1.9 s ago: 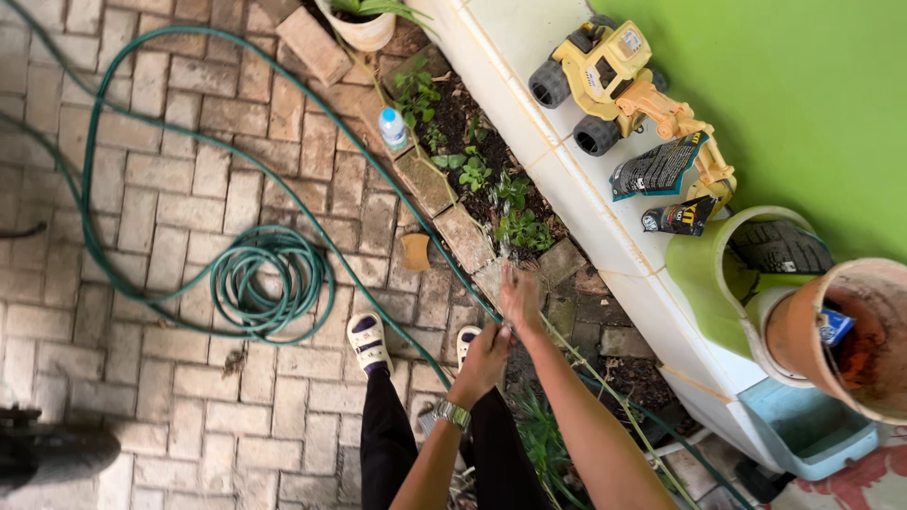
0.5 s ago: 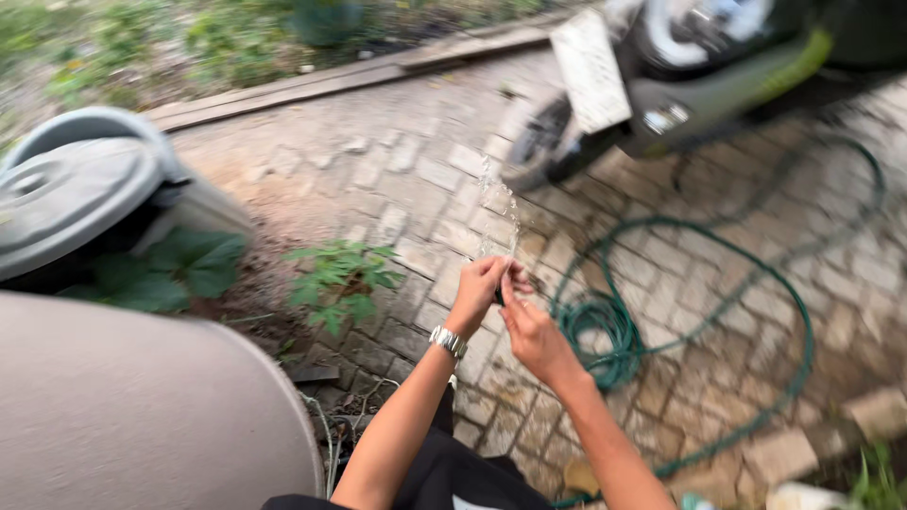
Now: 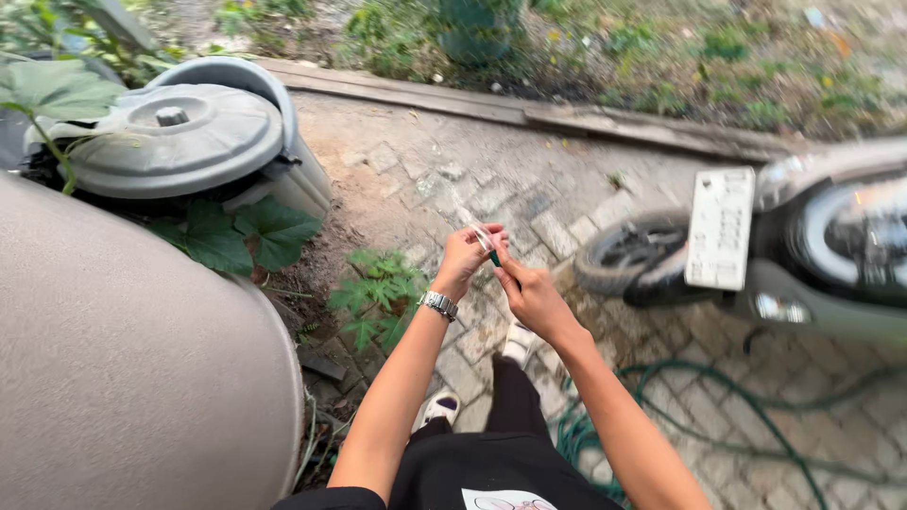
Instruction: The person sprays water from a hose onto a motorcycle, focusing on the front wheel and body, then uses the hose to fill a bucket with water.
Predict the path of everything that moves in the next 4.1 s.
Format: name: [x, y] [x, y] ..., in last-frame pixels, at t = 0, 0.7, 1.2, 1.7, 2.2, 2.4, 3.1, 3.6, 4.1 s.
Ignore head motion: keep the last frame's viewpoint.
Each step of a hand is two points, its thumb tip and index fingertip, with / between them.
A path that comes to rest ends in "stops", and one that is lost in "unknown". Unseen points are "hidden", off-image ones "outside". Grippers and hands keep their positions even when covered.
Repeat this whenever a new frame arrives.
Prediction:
green garden hose: [581, 425] [600, 130] [540, 56] [497, 15] outside outside [518, 14] stops
left hand: [497, 235]/[501, 226] [382, 151]/[380, 147] [333, 120]/[340, 121] [338, 29]/[350, 30] [345, 2]/[356, 4] [352, 2]/[362, 4] [363, 9]/[373, 12] [360, 19]/[369, 21] [360, 27]/[369, 26]
right hand: [498, 273]/[496, 240] [543, 54]/[532, 45] outside outside outside outside outside stops

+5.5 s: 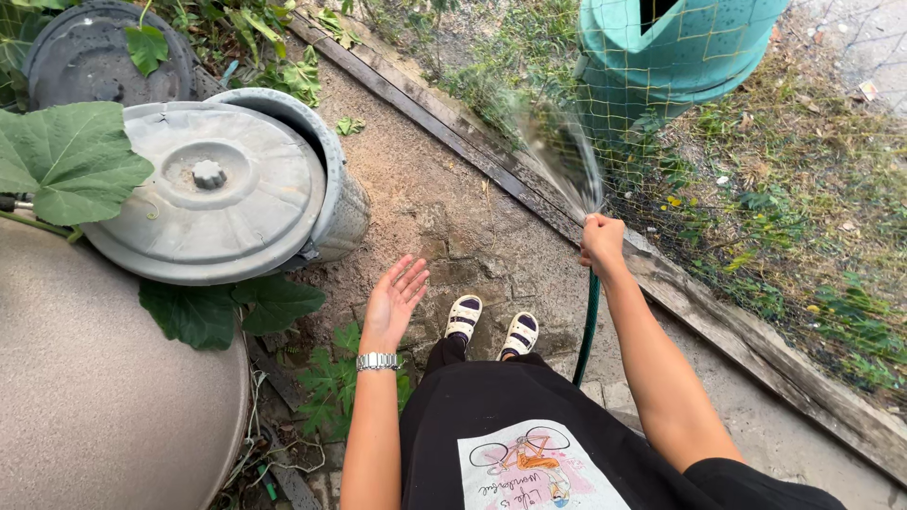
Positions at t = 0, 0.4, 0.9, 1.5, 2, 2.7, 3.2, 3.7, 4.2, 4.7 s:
green garden hose: [591, 319] [609, 346] [631, 379] [580, 330] [585, 330] [588, 327] [581, 321] [580, 314] stops
left hand: [391, 268]/[410, 257] [399, 268]/[415, 258] [423, 262]/[438, 255] [404, 264]/[422, 255] [398, 265]/[417, 255] [402, 264]/[418, 256] [393, 270]/[410, 261] [387, 275]/[404, 265] stops
right hand: [589, 216]/[586, 231] [618, 267]/[617, 274] [654, 315]/[654, 316] [566, 229]/[561, 244] [573, 230]/[566, 241] [584, 232]/[573, 235] [572, 225]/[562, 231] [567, 220]/[555, 221] stops

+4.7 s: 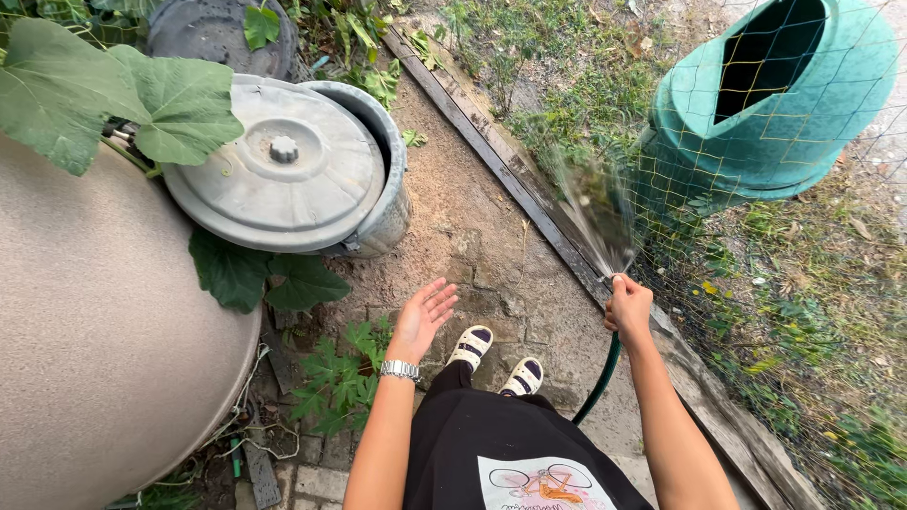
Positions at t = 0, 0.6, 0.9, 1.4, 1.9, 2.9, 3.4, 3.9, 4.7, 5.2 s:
green garden hose: [608, 368] [610, 373] [616, 379] [619, 383] [610, 379] [609, 425] [603, 451] [598, 491] outside outside
left hand: [428, 285]/[444, 280] [425, 288]/[442, 283] [423, 291]/[441, 285] [421, 294]/[439, 288] [418, 300]/[435, 292] [459, 286]/[472, 285] [465, 275]/[480, 278] [495, 270]/[510, 276] [618, 315]/[628, 322] [651, 313]/[657, 321]
right hand: [617, 278]/[605, 277] [621, 276]/[610, 274] [633, 284]/[623, 289] [633, 293]/[623, 297] [616, 285]/[606, 288] [636, 341]/[626, 355] [646, 388]/[635, 389] [669, 449]/[659, 447] outside outside

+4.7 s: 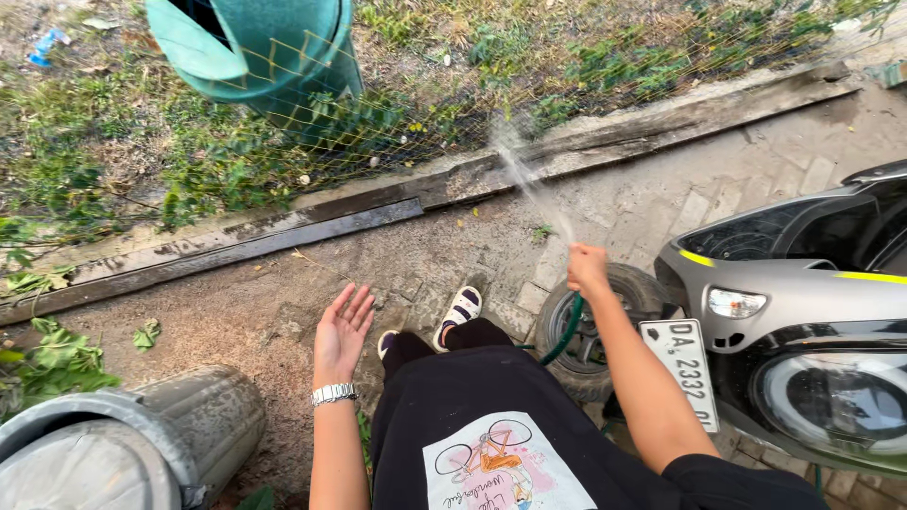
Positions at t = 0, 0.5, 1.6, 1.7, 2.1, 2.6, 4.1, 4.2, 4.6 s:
green garden hose: [571, 326] [584, 306] [654, 270] [667, 269] [721, 273] [753, 274] [763, 281] [764, 279] [760, 273]
left hand: [335, 300]/[353, 284] [347, 266]/[365, 254] [502, 161]/[518, 159] [527, 162]/[542, 161] [564, 153]/[577, 151] [609, 118]/[622, 120] [638, 145]/[645, 150] stops
right hand: [572, 244]/[572, 259] [606, 225]/[598, 229] [670, 191]/[658, 191] [690, 189]/[681, 194] [777, 199]/[767, 200] [853, 209]/[843, 208] [869, 221]/[858, 226] [871, 218]/[864, 212] [864, 205]/[863, 207]

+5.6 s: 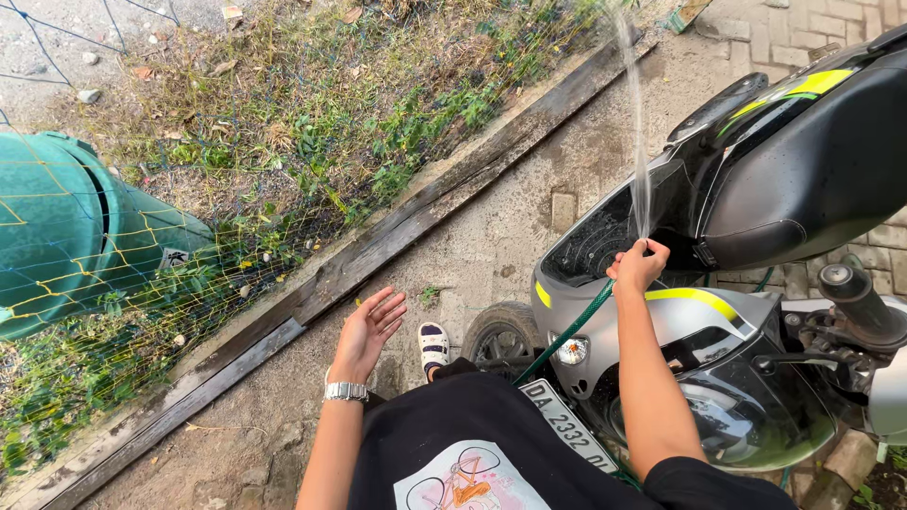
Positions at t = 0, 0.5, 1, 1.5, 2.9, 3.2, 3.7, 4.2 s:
green garden hose: [572, 327] [569, 331] [571, 328] [560, 323] [433, 381] [393, 424] [315, 475] [263, 506]
left hand: [371, 297]/[391, 287] [370, 298]/[390, 289] [368, 301]/[389, 293] [366, 316]/[384, 304] [220, 497]/[240, 467] outside outside outside
right hand: [641, 241]/[644, 241] [626, 247]/[630, 246] [630, 240]/[633, 239] [581, 236]/[585, 231] [386, 309]/[389, 305] [328, 353]/[334, 348] [221, 438]/[227, 432] [151, 490]/[159, 478]

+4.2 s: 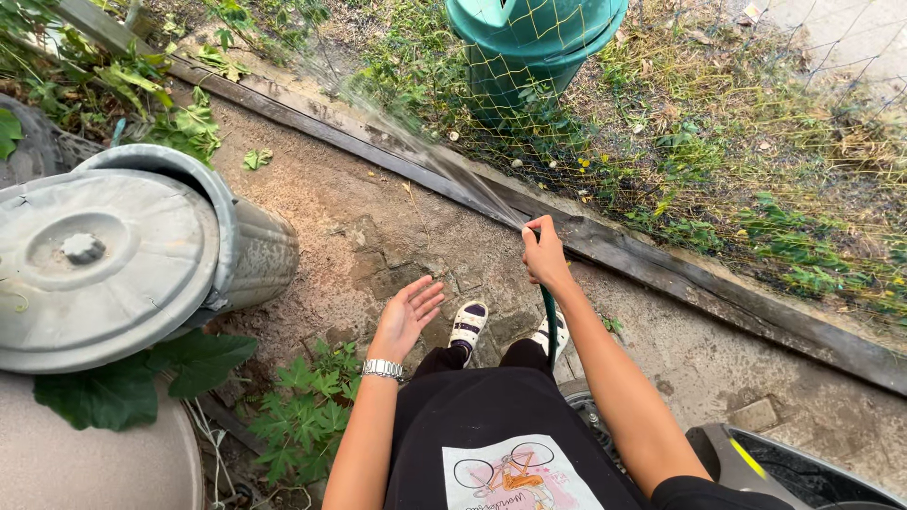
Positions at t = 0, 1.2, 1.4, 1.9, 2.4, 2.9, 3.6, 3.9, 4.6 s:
green garden hose: [551, 323] [549, 327] [562, 336] [594, 369] [599, 386] [619, 396] [650, 424] [665, 431] [704, 459]
left hand: [410, 284]/[430, 277] [402, 291]/[422, 283] [408, 291]/[428, 284] [436, 286]/[455, 283] [459, 286]/[478, 284] [495, 284]/[510, 285] [551, 290]/[565, 293] [569, 291]/[582, 295] [602, 281]/[615, 287]
right hand: [525, 230]/[529, 230] [535, 233]/[540, 234] [557, 244]/[562, 245] [621, 285]/[627, 287] [624, 303]/[629, 304] [653, 318]/[658, 320] [702, 354]/[706, 356] [724, 369]/[729, 371] [804, 431]/[812, 436]

